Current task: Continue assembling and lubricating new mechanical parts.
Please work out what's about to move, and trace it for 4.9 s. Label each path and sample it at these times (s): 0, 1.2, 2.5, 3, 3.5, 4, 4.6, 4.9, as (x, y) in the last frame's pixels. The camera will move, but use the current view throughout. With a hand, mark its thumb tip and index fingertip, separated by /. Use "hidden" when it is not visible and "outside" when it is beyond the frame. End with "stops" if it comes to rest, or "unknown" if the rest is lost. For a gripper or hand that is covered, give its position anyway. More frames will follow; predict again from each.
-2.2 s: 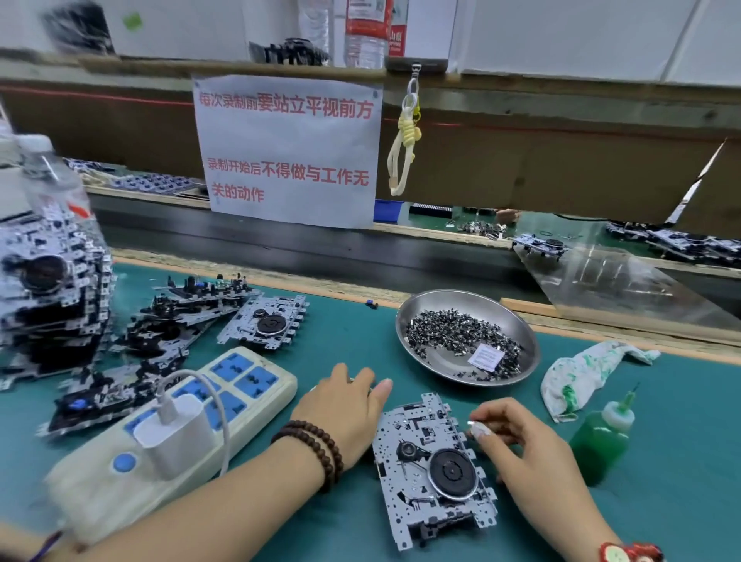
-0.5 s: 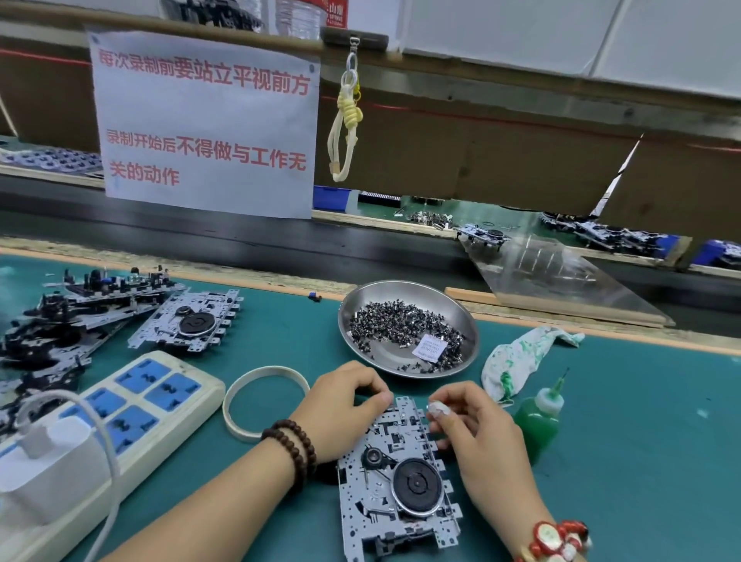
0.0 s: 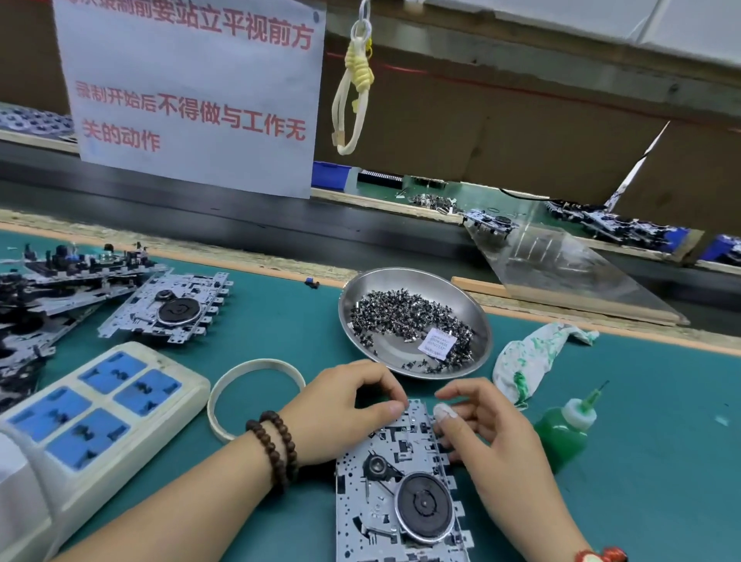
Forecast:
metal cassette mechanism with black flywheel: (401, 492) (403, 499) (417, 501) (411, 501) (416, 505) (424, 503) (436, 503) (440, 503)
green squeeze bottle: (562, 435) (562, 435) (562, 435) (562, 435) (562, 435) (578, 418) (577, 421) (573, 424)
left hand: (406, 400)/(411, 404) (410, 405)/(414, 411) (424, 417)/(423, 427) (417, 427)/(437, 431) (422, 419)/(446, 433) (438, 407)/(442, 404) (434, 406)/(434, 413) (436, 406)/(436, 412)
right hand: (431, 416)/(432, 409) (415, 419)/(416, 427) (420, 433)/(416, 426) (425, 425)/(425, 408) (547, 469)/(610, 413) (598, 420)/(567, 403) (582, 410)/(556, 400) (568, 423)/(559, 405)

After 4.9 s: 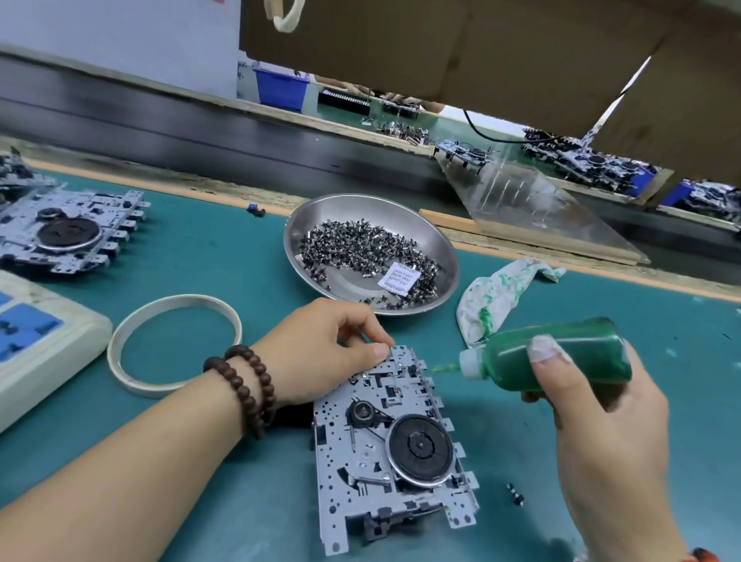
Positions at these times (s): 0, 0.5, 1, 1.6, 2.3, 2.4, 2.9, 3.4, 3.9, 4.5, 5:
metal cassette mechanism with black flywheel: (394, 444) (394, 442) (395, 443) (395, 443) (396, 442) (395, 443) (393, 442) (397, 442) (404, 431) stops
green squeeze bottle: (549, 357) (539, 358) (537, 358) (536, 360) (541, 359) (540, 358) (541, 359) (551, 366) (483, 390) (479, 391) (485, 385)
right hand: (544, 355)/(532, 337) (525, 347)/(533, 347) (521, 346)/(532, 350) (519, 348)/(533, 350) (522, 347)/(533, 347) (521, 346)/(532, 350) (522, 348)/(534, 350) (541, 346)/(533, 337) (485, 396)/(461, 351) (480, 393)/(456, 354) (461, 385)/(460, 359)

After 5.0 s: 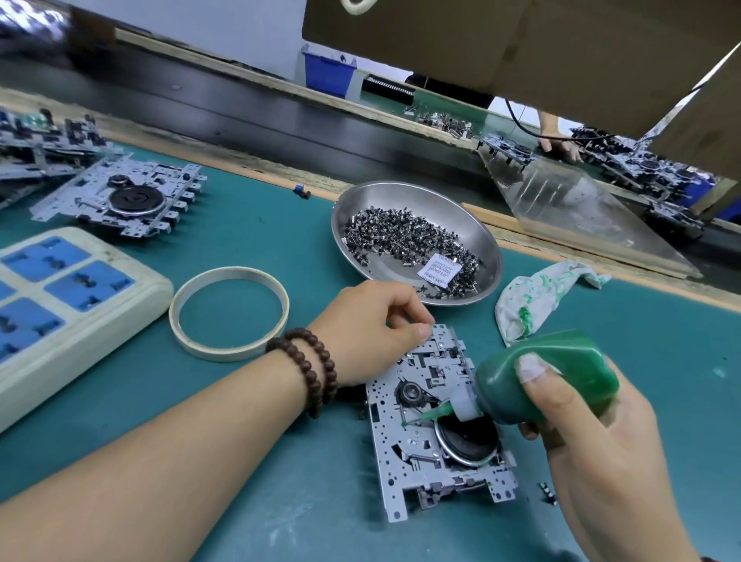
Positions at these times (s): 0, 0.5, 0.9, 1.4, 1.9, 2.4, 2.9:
metal cassette mechanism with black flywheel: (438, 419) (439, 428) (475, 393) (579, 231) (615, 206) (597, 199) (577, 201)
green squeeze bottle: (538, 380) (620, 388) (647, 344) (610, 376) hidden hidden hidden
left hand: (434, 320)/(432, 327) (430, 328)/(436, 328) (423, 309)/(435, 310) (492, 161)/(501, 165) (588, 155)/(598, 159) (559, 208)/(547, 193) (537, 213)/(549, 201)
right hand: (513, 378)/(510, 353) (579, 341)/(516, 369) (541, 369)/(527, 298) (560, 372)/(541, 344) (641, 221)/(614, 232) (596, 221)/(577, 231) (587, 215)/(591, 227)

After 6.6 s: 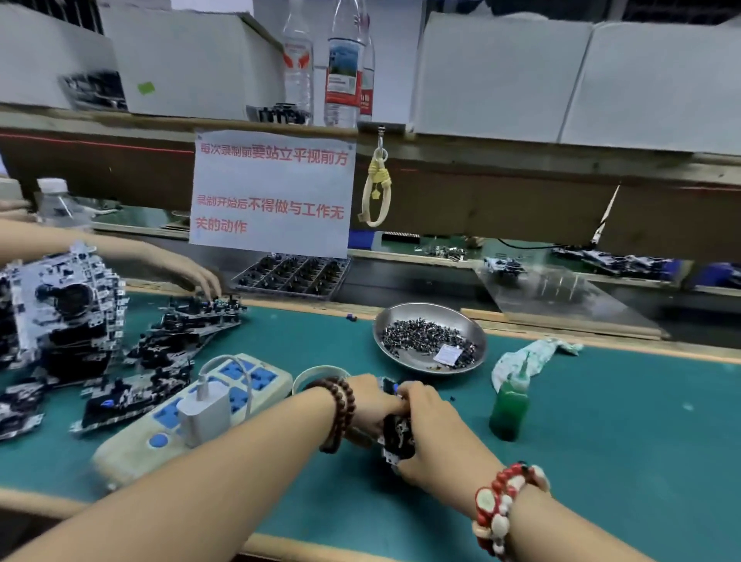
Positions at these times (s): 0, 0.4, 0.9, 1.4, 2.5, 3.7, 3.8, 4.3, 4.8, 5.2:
metal cassette mechanism with black flywheel: (396, 429) (405, 423) (437, 383) (404, 432) (415, 434) (417, 435) (417, 436) (421, 447) (413, 451) (409, 452)
left hand: (398, 400)/(381, 415) (389, 381)/(386, 375) (379, 353)/(385, 354) (393, 380)/(394, 359) (378, 387)/(396, 379) (378, 391)/(398, 382) (378, 391)/(397, 381) (377, 403)/(391, 387) (389, 383)/(413, 379) (420, 383)/(428, 387)
right hand: (382, 436)/(388, 379) (395, 420)/(395, 390) (450, 363)/(430, 372) (418, 461)/(421, 473) (406, 361)/(401, 358) (432, 367)/(421, 365) (425, 358)/(417, 357) (423, 409)/(412, 406) (442, 411)/(435, 406) (432, 405)/(435, 403)

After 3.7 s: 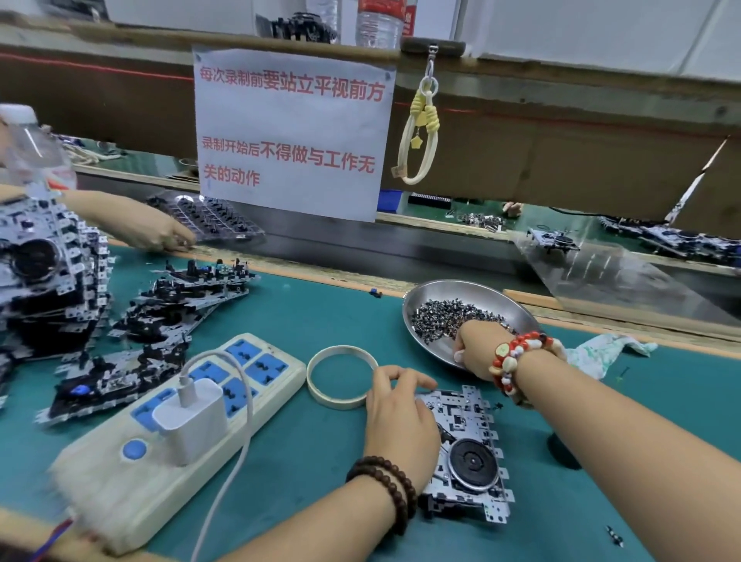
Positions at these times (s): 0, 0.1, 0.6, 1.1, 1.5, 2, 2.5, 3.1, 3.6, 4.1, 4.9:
metal cassette mechanism with black flywheel: (460, 454) (459, 454) (466, 471) (455, 476) (450, 478) (451, 480) (453, 483) (451, 483) (449, 480) (451, 482) (456, 485)
left hand: (412, 392)/(437, 385) (412, 392)/(436, 382) (409, 409)/(427, 389) (426, 385)/(457, 383) (467, 390)/(479, 397) (482, 396)/(478, 408) (478, 397)/(472, 412) (473, 404)/(473, 413) (472, 409)/(473, 416) (469, 414)/(471, 418) (469, 419)/(490, 426)
right hand: (470, 361)/(457, 355) (465, 350)/(454, 347) (468, 421)/(457, 420) (494, 428)/(488, 423) (480, 418)/(486, 417) (476, 412)/(483, 409) (474, 416)/(475, 412) (470, 421)/(474, 426) (469, 417)/(471, 422) (475, 427)/(473, 419) (476, 424)/(475, 410)

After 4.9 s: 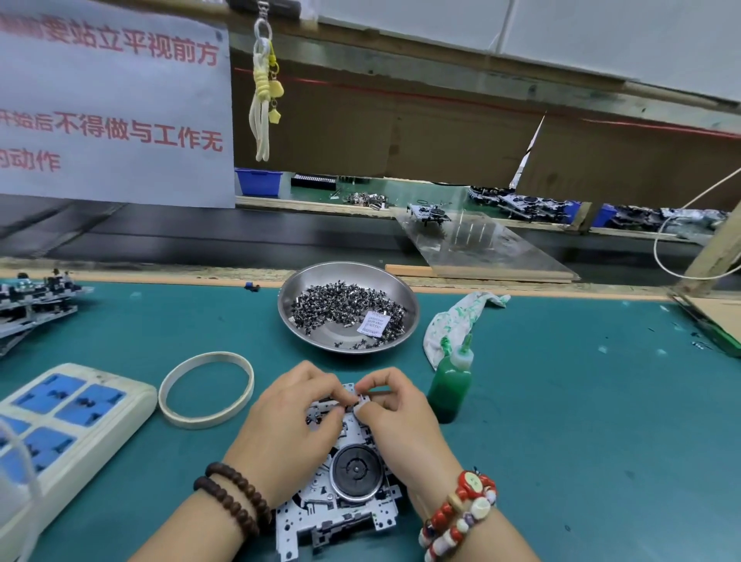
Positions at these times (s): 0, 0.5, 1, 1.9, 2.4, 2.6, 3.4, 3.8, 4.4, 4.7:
green squeeze bottle: (449, 386) (449, 386) (442, 375) (447, 371) (437, 373) stops
metal cassette mechanism with black flywheel: (338, 473) (333, 468) (353, 469) (358, 470) stops
left hand: (346, 402)/(364, 405) (332, 385)/(343, 374) (340, 394)/(338, 404) (342, 402)/(343, 414) stops
right hand: (357, 404)/(351, 392) (460, 421)/(472, 396) (422, 391)/(433, 371) (422, 361)/(441, 364) (421, 369)/(427, 363) stops

